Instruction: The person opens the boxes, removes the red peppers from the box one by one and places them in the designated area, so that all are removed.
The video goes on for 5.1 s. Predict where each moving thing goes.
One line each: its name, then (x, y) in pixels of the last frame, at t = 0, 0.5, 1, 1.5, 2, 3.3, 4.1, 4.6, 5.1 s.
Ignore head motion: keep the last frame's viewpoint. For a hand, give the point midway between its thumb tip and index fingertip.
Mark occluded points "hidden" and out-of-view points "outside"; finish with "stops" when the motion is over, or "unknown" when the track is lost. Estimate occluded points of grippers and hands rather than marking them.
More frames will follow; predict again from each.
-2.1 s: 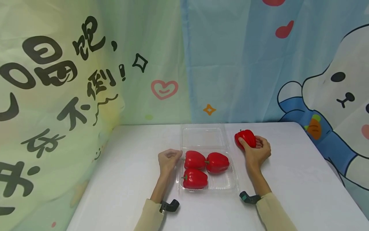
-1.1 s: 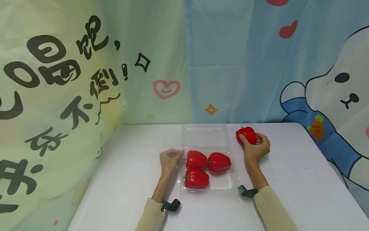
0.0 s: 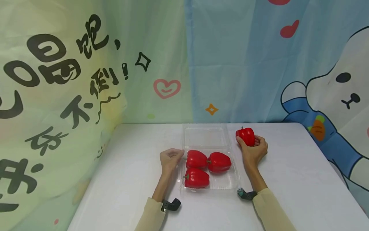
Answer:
right hand: (253, 136) (252, 136) (255, 135) (257, 134) (252, 134) (230, 151) (226, 155) (225, 157) (225, 158)

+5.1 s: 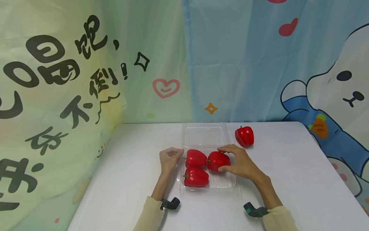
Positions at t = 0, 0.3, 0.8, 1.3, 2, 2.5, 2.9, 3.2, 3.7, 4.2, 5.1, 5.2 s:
red bell pepper: (219, 162) (219, 162) (219, 162) (218, 161) (220, 158) (221, 157) (221, 157) (222, 156) (224, 154) (226, 151) (232, 149) (233, 149)
right hand: (224, 158) (223, 158) (223, 159) (223, 159) (223, 155) (225, 154) (225, 153) (227, 151) (229, 150) (232, 148) (237, 145) (238, 145)

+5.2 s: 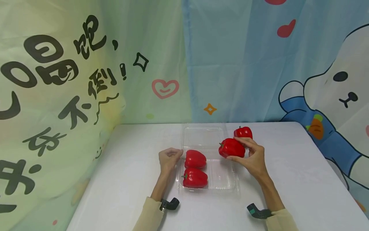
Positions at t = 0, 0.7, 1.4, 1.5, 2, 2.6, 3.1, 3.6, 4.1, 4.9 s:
red bell pepper: (232, 149) (238, 147) (244, 147) (245, 146) (249, 145) (253, 145) (257, 145) (263, 144) (265, 144) (266, 143)
right hand: (237, 145) (243, 143) (249, 142) (250, 142) (254, 141) (258, 140) (263, 139) (269, 139) (271, 138) (274, 138)

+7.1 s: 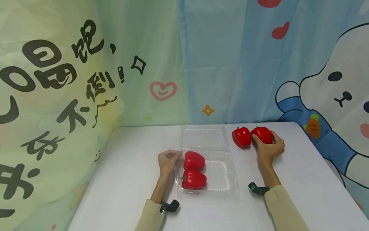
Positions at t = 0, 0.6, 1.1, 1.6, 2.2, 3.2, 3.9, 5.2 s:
right hand: (269, 131) (269, 130) (269, 131) (269, 132) (268, 132) (271, 130) (273, 130) (262, 124)

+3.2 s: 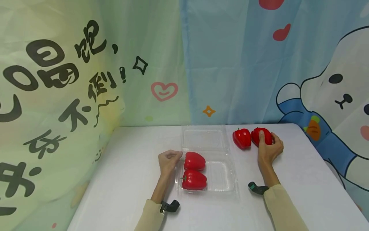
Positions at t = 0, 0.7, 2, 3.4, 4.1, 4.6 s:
right hand: (272, 132) (273, 132) (262, 125) (233, 143) (225, 153) (218, 158)

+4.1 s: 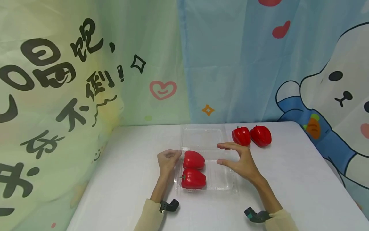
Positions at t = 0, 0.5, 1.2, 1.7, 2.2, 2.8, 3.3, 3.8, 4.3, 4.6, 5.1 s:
right hand: (224, 152) (217, 157) (208, 166) (205, 171) (202, 174) (201, 175) (201, 176) (201, 176) (202, 175) stops

